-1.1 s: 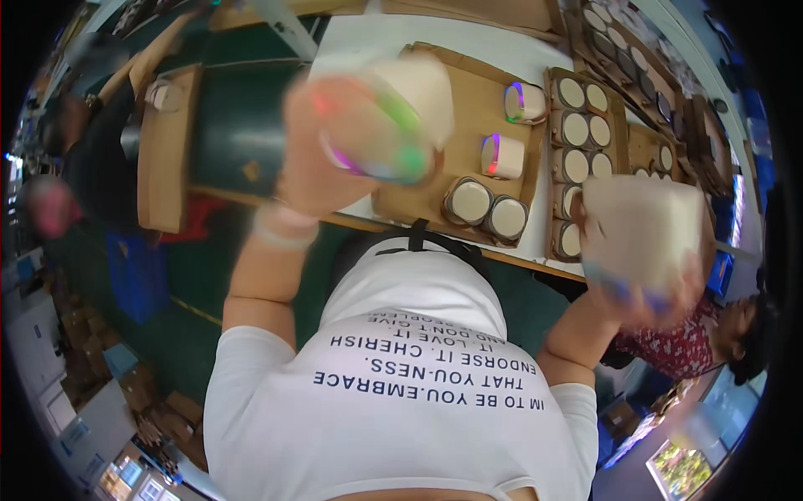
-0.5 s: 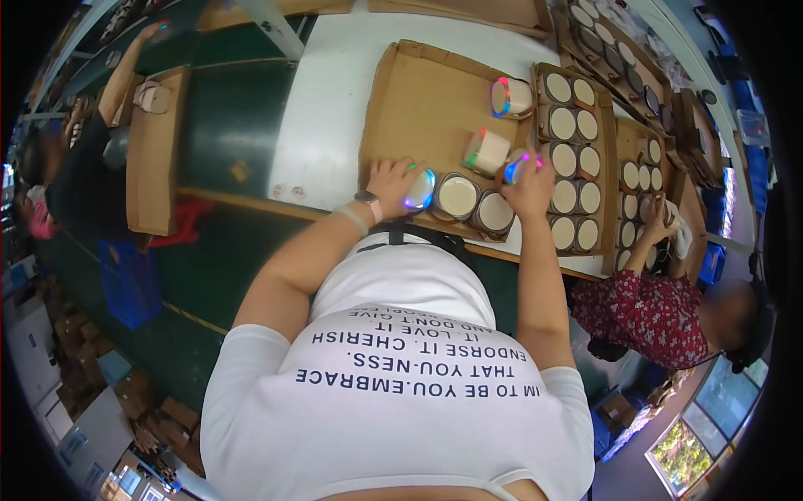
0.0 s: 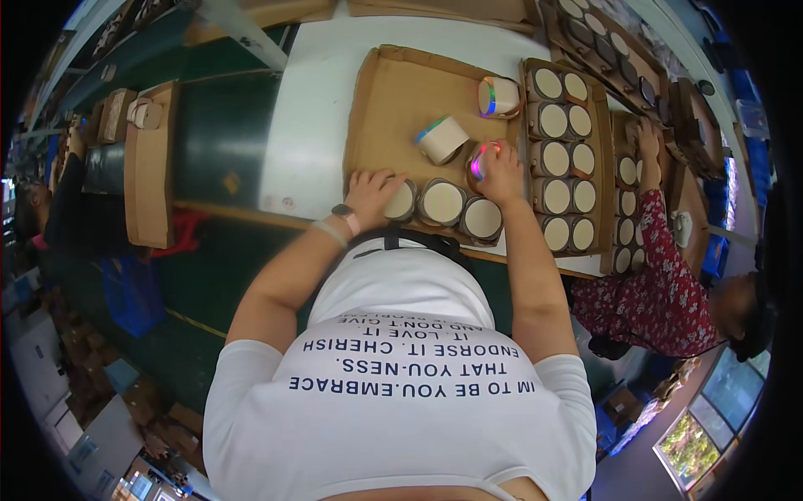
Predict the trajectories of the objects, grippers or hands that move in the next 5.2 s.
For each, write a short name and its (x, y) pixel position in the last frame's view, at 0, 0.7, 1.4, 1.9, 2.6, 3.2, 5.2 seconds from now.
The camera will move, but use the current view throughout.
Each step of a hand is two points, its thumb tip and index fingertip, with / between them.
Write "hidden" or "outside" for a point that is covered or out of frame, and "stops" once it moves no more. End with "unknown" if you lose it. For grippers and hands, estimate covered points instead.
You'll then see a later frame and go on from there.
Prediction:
cream speaker with colorful LED ring: (487, 164) (479, 171) (502, 172) stops
cream speaker with colorful LED ring: (442, 139) (492, 120) (555, 156) (501, 176) (591, 260) (575, 231) (478, 151)
cream speaker with colorful LED ring: (498, 96) (498, 96) (498, 96) (498, 96) (436, 108) (388, 121) (250, 84)
left hand: (389, 212)/(405, 177) (441, 160)/(422, 117) (422, 144)/(449, 158) (432, 187)/(412, 130) (505, 112)/(523, 96) (386, 122)/(375, 130) (250, 138)/(193, 92)
right hand: (480, 177)/(486, 141) (473, 191)/(479, 148) (477, 191)/(466, 121) (445, 165)/(466, 135) (530, 281)/(533, 258) (527, 243)/(527, 218) (452, 166)/(457, 124)

